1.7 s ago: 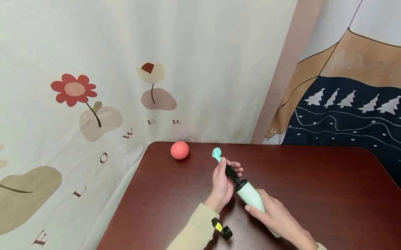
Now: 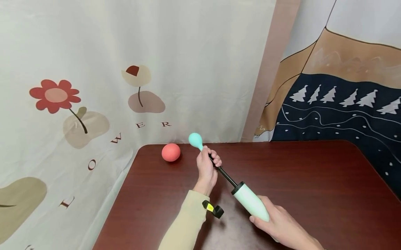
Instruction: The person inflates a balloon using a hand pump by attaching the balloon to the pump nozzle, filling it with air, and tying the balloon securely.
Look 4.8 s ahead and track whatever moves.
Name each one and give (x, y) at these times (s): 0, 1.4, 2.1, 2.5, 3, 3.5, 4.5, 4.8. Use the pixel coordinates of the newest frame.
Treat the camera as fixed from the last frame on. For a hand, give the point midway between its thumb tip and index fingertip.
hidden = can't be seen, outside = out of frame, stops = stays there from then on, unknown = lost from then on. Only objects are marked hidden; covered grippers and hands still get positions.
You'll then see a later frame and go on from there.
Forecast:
light blue balloon: (195, 140) (194, 139) (208, 142) (202, 139) (196, 139) (201, 140) (200, 142) (187, 135)
mint green hand pump: (247, 197) (245, 198) (242, 189) (239, 192) (242, 202) (235, 189) (233, 190) (236, 195)
left hand: (203, 149) (203, 148) (218, 154) (212, 151) (208, 150) (209, 152) (211, 156) (198, 146)
right hand: (247, 209) (245, 209) (238, 196) (236, 200) (240, 209) (232, 195) (230, 194) (235, 202)

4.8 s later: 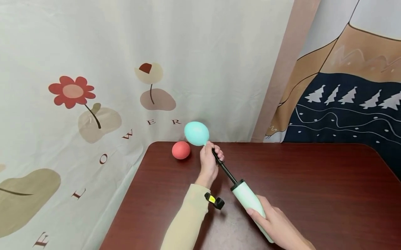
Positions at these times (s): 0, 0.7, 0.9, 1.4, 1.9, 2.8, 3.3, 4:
light blue balloon: (197, 133) (210, 141) (205, 138) (195, 132) (210, 139) (201, 136) stops
left hand: (208, 145) (222, 155) (217, 151) (207, 145) (221, 155) (212, 151) stops
right hand: (244, 203) (242, 195) (242, 196) (246, 208) (239, 194) (242, 205) (240, 199) (240, 203)

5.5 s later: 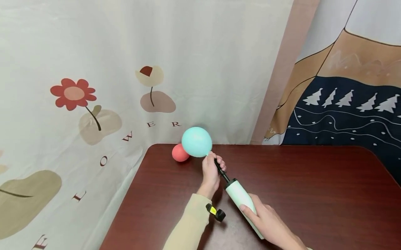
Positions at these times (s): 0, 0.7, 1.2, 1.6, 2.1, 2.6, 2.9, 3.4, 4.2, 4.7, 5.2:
light blue balloon: (197, 142) (202, 144) (191, 139) (188, 136) (204, 139) (183, 138) (193, 139) (199, 139) (198, 139) (184, 144) (179, 136)
mint green hand pump: (239, 196) (242, 196) (240, 198) (245, 206) (240, 194) (246, 209) (242, 204) (239, 194) (238, 198) (236, 192) (245, 205)
left hand: (210, 156) (216, 160) (205, 152) (203, 151) (219, 160) (199, 150) (209, 156) (213, 157) (211, 158) (206, 158) (197, 151)
right hand: (238, 202) (238, 202) (238, 208) (244, 217) (235, 202) (244, 219) (239, 214) (236, 204) (234, 206) (232, 201) (245, 216)

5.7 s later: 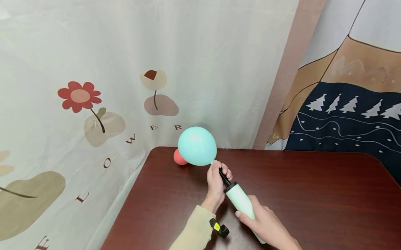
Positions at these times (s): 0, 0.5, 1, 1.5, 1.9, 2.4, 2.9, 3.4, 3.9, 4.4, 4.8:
light blue balloon: (197, 146) (179, 138) (197, 144) (194, 138) (186, 139) (202, 147) (199, 147) (192, 148) (187, 143) (200, 147) (205, 149)
mint green hand pump: (239, 199) (243, 206) (241, 205) (244, 204) (252, 215) (242, 202) (243, 202) (247, 206) (268, 209) (299, 198) (305, 195)
left hand: (215, 165) (197, 153) (213, 163) (209, 157) (204, 154) (219, 167) (216, 164) (210, 159) (205, 157) (212, 168) (215, 173)
right hand: (235, 207) (242, 216) (238, 213) (241, 213) (250, 224) (238, 208) (238, 209) (244, 214) (268, 218) (299, 204) (306, 202)

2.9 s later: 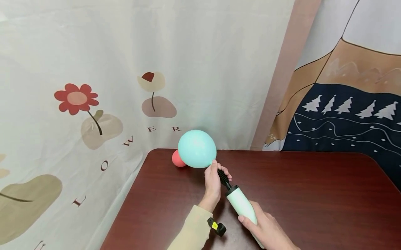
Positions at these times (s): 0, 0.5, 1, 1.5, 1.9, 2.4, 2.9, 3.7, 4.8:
light blue balloon: (197, 149) (190, 149) (184, 145) (198, 148) (203, 150) (205, 150) (215, 153) (236, 161) (235, 156)
mint green hand pump: (241, 203) (245, 207) (266, 209) (296, 198) (302, 195) (303, 195) (301, 196) (306, 201) (306, 201)
left hand: (214, 165) (208, 160) (203, 158) (210, 169) (213, 174) (215, 175) (223, 180) (237, 191) (237, 195)
right hand: (237, 210) (243, 215) (266, 218) (296, 204) (303, 202) (303, 201) (290, 199) (236, 190) (237, 178)

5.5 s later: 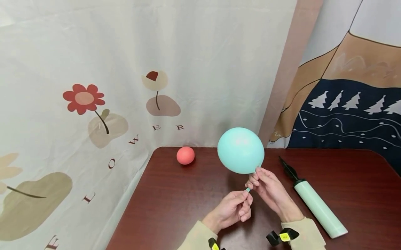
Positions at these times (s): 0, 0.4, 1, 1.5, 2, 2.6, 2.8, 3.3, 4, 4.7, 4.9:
light blue balloon: (241, 151) (243, 147) (237, 165) (238, 172) (227, 177) (217, 180) (217, 174) (215, 182) (217, 189) (205, 172) (211, 178)
left hand: (243, 197) (245, 206) (240, 192) (246, 184) (244, 193) (233, 180) (237, 180) (239, 187) (240, 193) (222, 174) (230, 178)
right hand: (252, 175) (252, 173) (246, 186) (244, 190) (242, 194) (250, 190) (247, 188) (246, 189) (249, 192) (269, 190) (271, 182)

